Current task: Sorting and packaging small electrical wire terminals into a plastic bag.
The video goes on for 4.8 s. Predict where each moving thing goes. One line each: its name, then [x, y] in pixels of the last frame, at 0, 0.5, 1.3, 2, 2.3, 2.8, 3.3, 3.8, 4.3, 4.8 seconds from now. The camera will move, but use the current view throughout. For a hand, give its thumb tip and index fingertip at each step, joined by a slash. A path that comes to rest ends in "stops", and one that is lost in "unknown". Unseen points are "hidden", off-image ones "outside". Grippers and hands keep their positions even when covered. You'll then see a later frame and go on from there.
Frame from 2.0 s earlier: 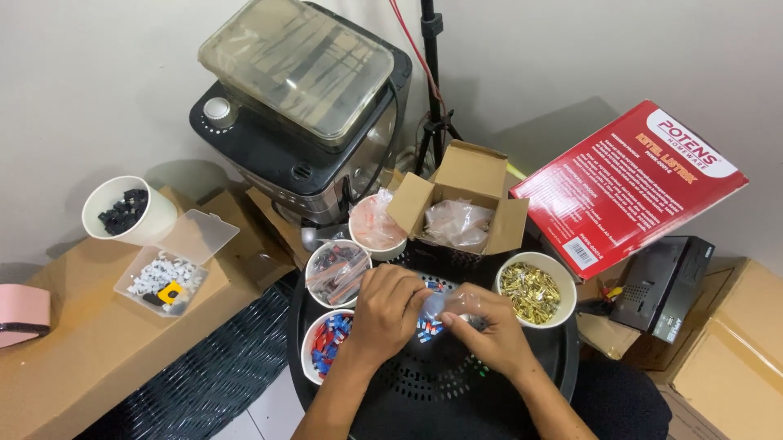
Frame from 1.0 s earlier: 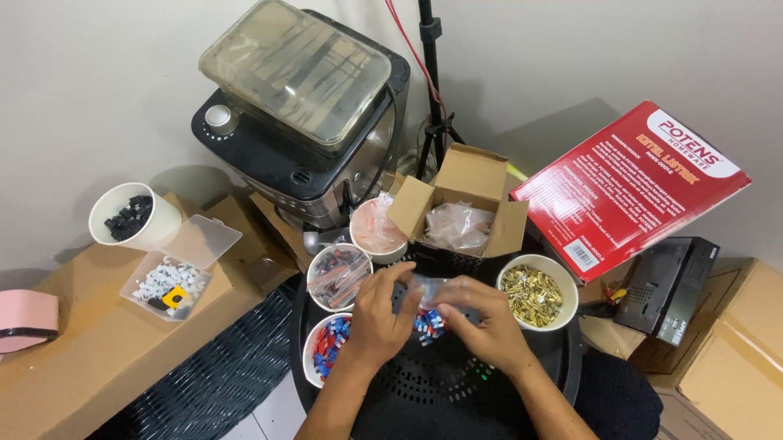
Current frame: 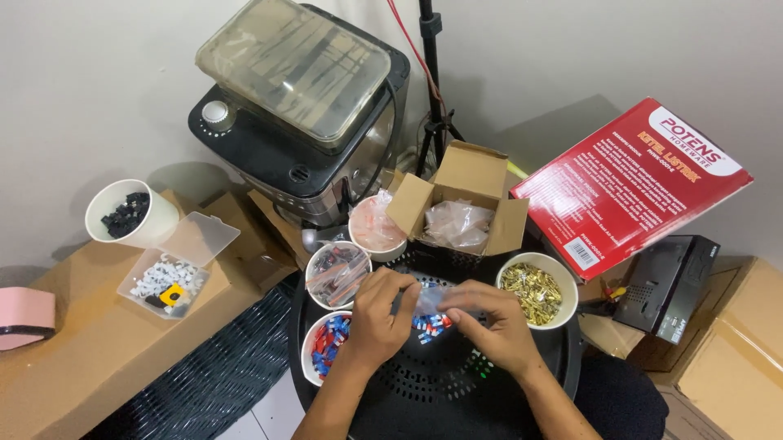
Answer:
left hand: [416, 285]/[418, 289] [430, 297]/[422, 265] [419, 285]/[417, 270] [424, 289]/[419, 264] [416, 282]/[412, 260] [431, 289]/[432, 288] [423, 280]/[425, 285] [422, 279]/[424, 282] [419, 277]/[418, 282] [416, 276]/[418, 272]
right hand: [447, 310]/[437, 309] [447, 308]/[441, 310] [445, 307]/[439, 307] [444, 309]/[438, 306] [447, 310]/[440, 305] [457, 319]/[449, 305] [456, 312]/[445, 295] [453, 311]/[442, 300] stops

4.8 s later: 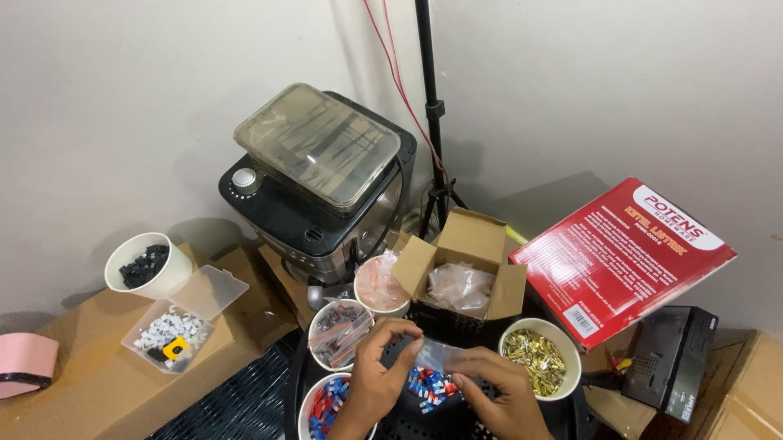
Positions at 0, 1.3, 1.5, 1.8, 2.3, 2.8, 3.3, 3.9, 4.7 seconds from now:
small clear plastic zip bag: [437, 356] [437, 350] [439, 349] [437, 350] [440, 346] [444, 364] [424, 344] [423, 346] [432, 361]
left hand: [418, 339]/[420, 335] [416, 334]/[419, 330] [420, 335]/[422, 336] [418, 334]/[420, 336] [425, 361]/[434, 325] [448, 369]/[445, 338] [441, 350]/[427, 324] [439, 350]/[426, 325] [448, 369]/[441, 337]
right hand: [454, 375]/[444, 372] [452, 370]/[444, 360] [455, 369]/[447, 357] [453, 370]/[446, 361] [452, 366]/[442, 355] [446, 372]/[440, 350] [438, 397]/[436, 375] [445, 383]/[439, 378] [451, 360]/[450, 345]

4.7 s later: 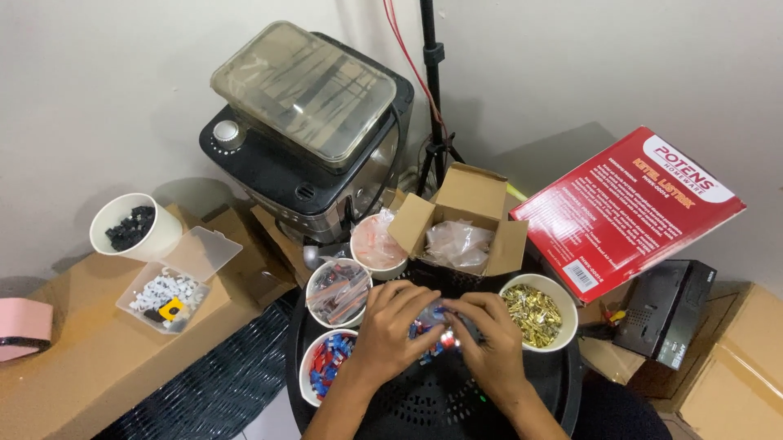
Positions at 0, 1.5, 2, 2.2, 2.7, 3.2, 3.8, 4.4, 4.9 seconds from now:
small clear plastic zip bag: [429, 315] [416, 297] [432, 314] [433, 317] [423, 304] [411, 298] [435, 315] [426, 309] [425, 308]
left hand: [445, 323]/[438, 293] [429, 303]/[420, 280] [447, 324]/[437, 286] [446, 327]/[441, 289] [439, 310]/[425, 282] [424, 298]/[412, 275] [445, 325]/[439, 289] [440, 317]/[427, 282] [438, 316]/[425, 281]
right hand: [449, 314]/[447, 300] [458, 352]/[457, 348] [458, 315]/[456, 306] [452, 323]/[454, 312] [446, 346]/[446, 339] [440, 363]/[443, 349] [453, 323]/[456, 310] [442, 348]/[444, 344] [446, 342]/[449, 341]

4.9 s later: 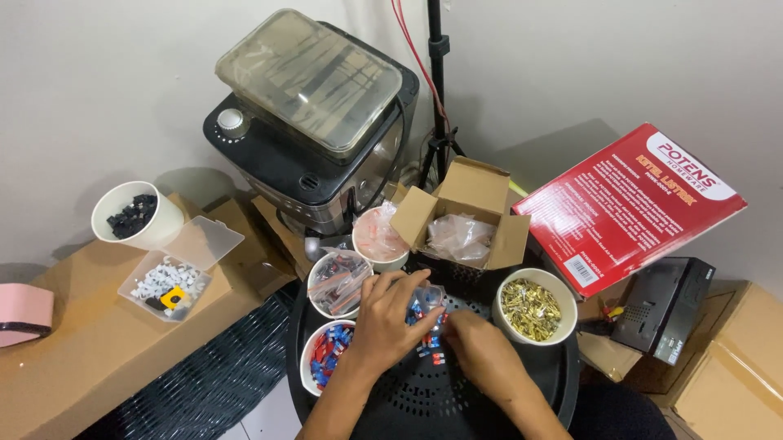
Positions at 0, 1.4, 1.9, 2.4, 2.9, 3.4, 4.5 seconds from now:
small clear plastic zip bag: [427, 299] [438, 309] [437, 307] [432, 304] [439, 313] [439, 311] [434, 306]
left hand: [440, 307]/[428, 273] [448, 315]/[438, 277] [446, 313]/[435, 274] [445, 314]/[433, 275] [445, 317]/[437, 277] [447, 324]/[443, 282] [444, 315]/[434, 275]
right hand: [446, 334]/[449, 333] [457, 313]/[455, 301] [459, 312]/[457, 299] [455, 330]/[451, 321] [460, 310]/[459, 294] [450, 314]/[455, 304] [455, 315]/[458, 307]

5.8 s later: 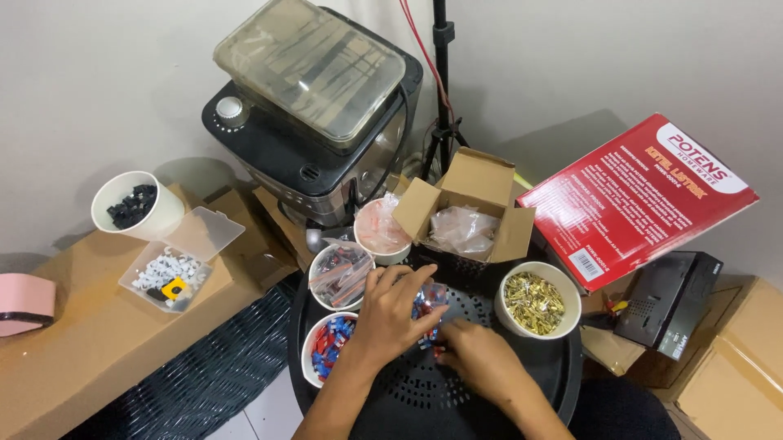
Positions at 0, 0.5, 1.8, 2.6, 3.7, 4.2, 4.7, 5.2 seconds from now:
bunch of red and blue wire terminals: [431, 340] [431, 340] [423, 303] [433, 315] [424, 304] [435, 307] [429, 304] [424, 301]
left hand: [445, 304]/[434, 267] [443, 305]/[432, 268] [444, 304]/[432, 268] [446, 319]/[449, 278] [443, 298]/[431, 267] [447, 312]/[442, 273] [448, 308]/[440, 270] [441, 297]/[429, 266]
right hand: [438, 360]/[444, 343] [449, 344]/[451, 346] [432, 362]/[435, 363] [448, 314]/[451, 304] [439, 348]/[441, 329] [452, 310]/[460, 301] [457, 307]/[461, 302] [426, 344]/[430, 332]

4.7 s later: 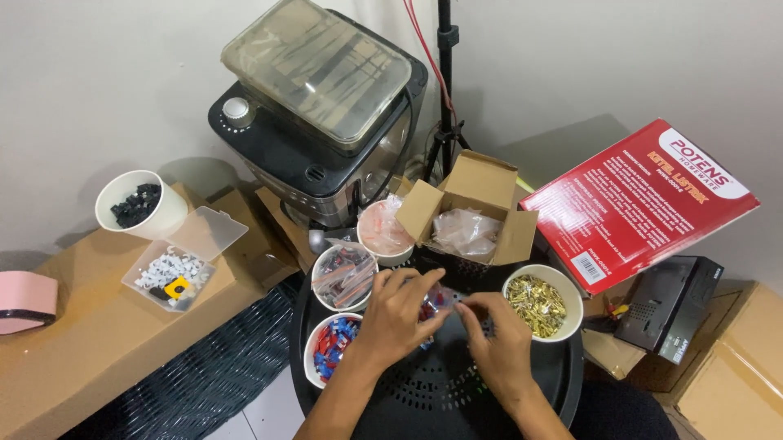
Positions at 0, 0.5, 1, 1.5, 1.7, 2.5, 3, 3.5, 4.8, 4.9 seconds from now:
left hand: [450, 308]/[442, 271] [443, 297]/[431, 267] [443, 303]/[433, 268] [450, 316]/[447, 275] [445, 304]/[437, 269] [442, 299]/[431, 267] [452, 320]/[448, 277] [445, 317]/[444, 276] [453, 318]/[453, 304] [447, 311]/[450, 304]
right hand: [459, 308]/[463, 303] [427, 344]/[430, 333] [458, 307]/[458, 299] [452, 309]/[458, 299] [460, 305]/[462, 303] [440, 328]/[440, 315] [452, 311]/[462, 302] [437, 322]/[444, 307] [460, 310]/[456, 306] [457, 312]/[456, 298]

